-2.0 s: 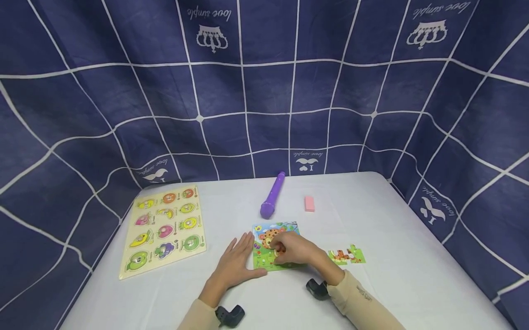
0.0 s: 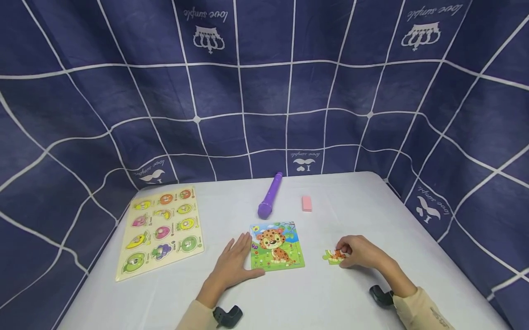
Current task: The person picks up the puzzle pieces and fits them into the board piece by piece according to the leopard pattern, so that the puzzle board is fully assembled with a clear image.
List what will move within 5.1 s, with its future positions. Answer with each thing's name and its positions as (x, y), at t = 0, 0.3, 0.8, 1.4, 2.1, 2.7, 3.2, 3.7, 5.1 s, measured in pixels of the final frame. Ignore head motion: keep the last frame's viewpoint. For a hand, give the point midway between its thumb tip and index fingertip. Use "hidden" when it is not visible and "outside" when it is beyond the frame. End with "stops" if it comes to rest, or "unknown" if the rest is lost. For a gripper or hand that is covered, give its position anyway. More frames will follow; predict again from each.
orange and green leopard body puzzle piece: (336, 257) (336, 257) (336, 258) (334, 254) (333, 254) (329, 252) (327, 251) (312, 251) (279, 255)
right hand: (338, 263) (339, 263) (339, 264) (338, 261) (338, 261) (334, 258) (330, 257) (316, 256) (279, 263)

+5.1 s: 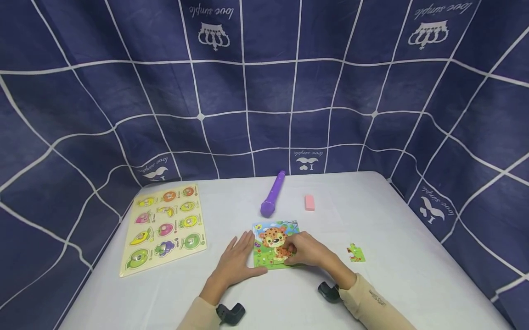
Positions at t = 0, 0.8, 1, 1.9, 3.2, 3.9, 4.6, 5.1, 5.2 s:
right hand: (282, 261) (281, 262) (281, 262) (281, 258) (313, 247) (351, 254) (360, 260) stops

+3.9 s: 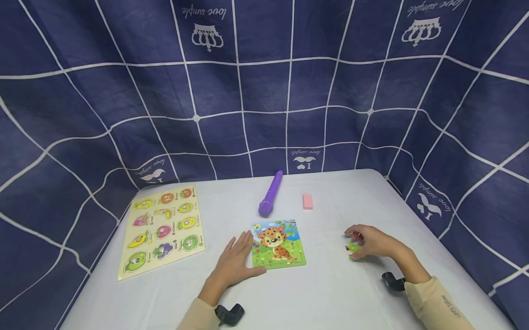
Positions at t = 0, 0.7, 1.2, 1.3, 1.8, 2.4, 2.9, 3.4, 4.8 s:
green grass corner puzzle piece: (355, 249) (354, 251) (355, 251) (354, 250) (355, 250) (353, 248) (345, 248) (317, 248) (294, 251)
right hand: (348, 252) (357, 257) (358, 258) (357, 258) (356, 257) (353, 255) (345, 254) (317, 253) (291, 256)

